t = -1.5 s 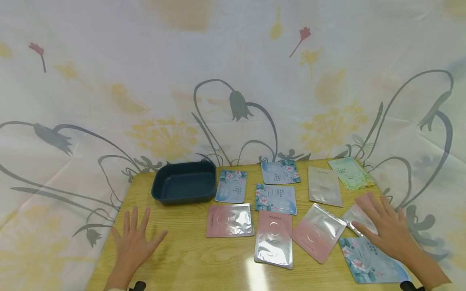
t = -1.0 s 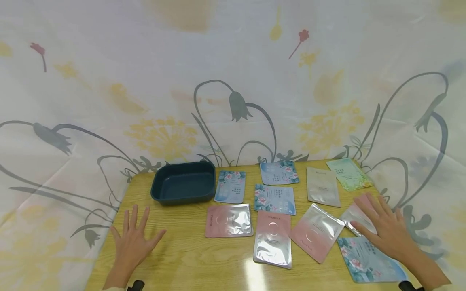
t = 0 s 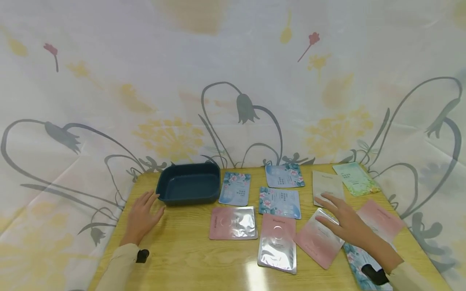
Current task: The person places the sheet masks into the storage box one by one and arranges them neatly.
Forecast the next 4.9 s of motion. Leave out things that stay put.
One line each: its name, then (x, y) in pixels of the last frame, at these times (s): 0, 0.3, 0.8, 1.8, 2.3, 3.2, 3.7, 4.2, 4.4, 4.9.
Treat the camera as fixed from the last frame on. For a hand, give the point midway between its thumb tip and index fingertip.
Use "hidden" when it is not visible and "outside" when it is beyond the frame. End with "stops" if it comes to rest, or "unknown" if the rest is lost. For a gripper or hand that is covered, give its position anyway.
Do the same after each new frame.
pink and silver sheet mask packet: (277, 242) (277, 242) (277, 242) (276, 241) (276, 242) (279, 232) (280, 219) (265, 196) (260, 189) (240, 175)
left hand: (164, 201) (170, 201) (178, 200) (182, 200) stops
right hand: (316, 207) (303, 210) (288, 217) (287, 222) (288, 222) (293, 214) (292, 203) (284, 183) (277, 177) (258, 165)

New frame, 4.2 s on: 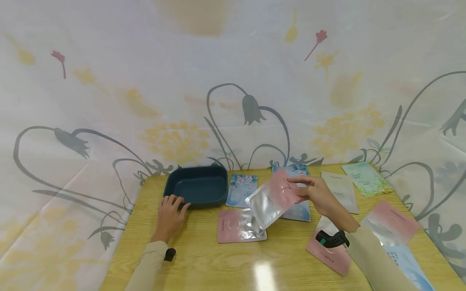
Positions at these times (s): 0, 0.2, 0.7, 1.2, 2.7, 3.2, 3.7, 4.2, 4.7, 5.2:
pink and silver sheet mask packet: (274, 198) (268, 191) (248, 178) (226, 173) (202, 187) stops
right hand: (292, 185) (285, 179) (266, 167) (242, 164) (217, 184) (217, 186) (215, 189) (218, 187) (233, 184) (247, 189)

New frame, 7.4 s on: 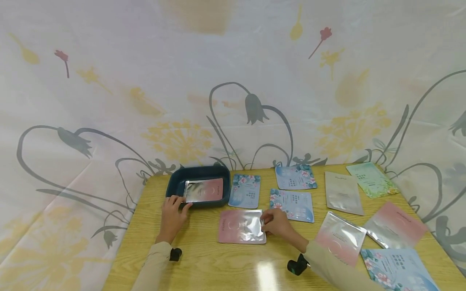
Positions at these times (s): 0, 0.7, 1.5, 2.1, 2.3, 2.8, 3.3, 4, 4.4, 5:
pink and silver sheet mask packet: (242, 226) (240, 231) (237, 231) (241, 230) (243, 227) (244, 213) (241, 197) (225, 182) (219, 179) (210, 179)
right hand: (263, 224) (262, 224) (258, 225) (261, 222) (264, 219) (267, 206) (264, 192) (248, 177) (241, 173) (230, 170)

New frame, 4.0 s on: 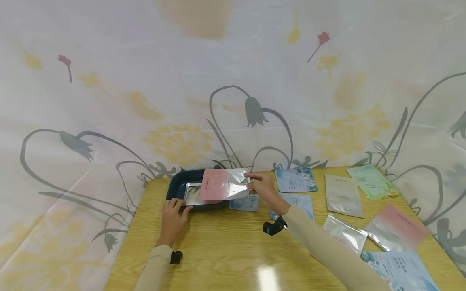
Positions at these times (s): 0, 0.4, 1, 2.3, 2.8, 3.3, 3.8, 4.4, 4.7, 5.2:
pink and silver sheet mask packet: (225, 184) (219, 181) (211, 181) (204, 189) stops
right hand: (248, 180) (241, 176) (230, 173) (219, 186) (222, 182) (232, 187) (252, 189) (281, 189) (292, 190) (304, 196)

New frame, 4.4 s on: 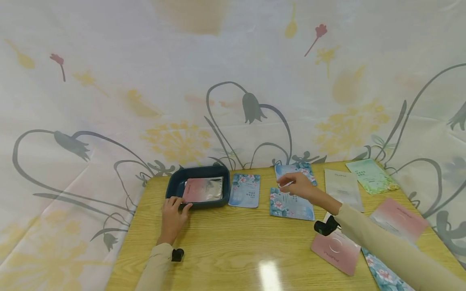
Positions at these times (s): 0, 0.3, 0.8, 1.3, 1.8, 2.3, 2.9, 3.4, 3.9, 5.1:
blue floral sheet mask packet: (292, 204) (292, 204) (292, 204) (292, 204) (291, 203) (289, 205) (290, 202) (288, 197) (275, 194) (236, 186)
right hand: (280, 185) (291, 186) (304, 192) (308, 199) (309, 205) (307, 205) (308, 197) (305, 193) (295, 189) (255, 182)

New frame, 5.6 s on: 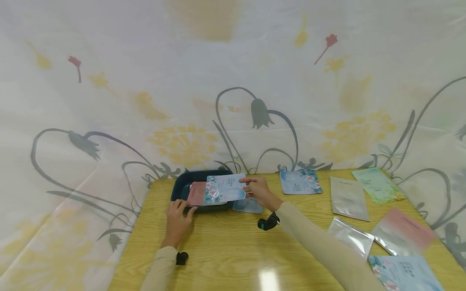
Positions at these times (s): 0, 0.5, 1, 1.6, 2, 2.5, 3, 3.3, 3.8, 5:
blue floral sheet mask packet: (225, 188) (215, 189) (208, 191) stops
right hand: (244, 184) (233, 183) (224, 183) (223, 185) (223, 186) (225, 188) (243, 195) (257, 195) (280, 198) (330, 208)

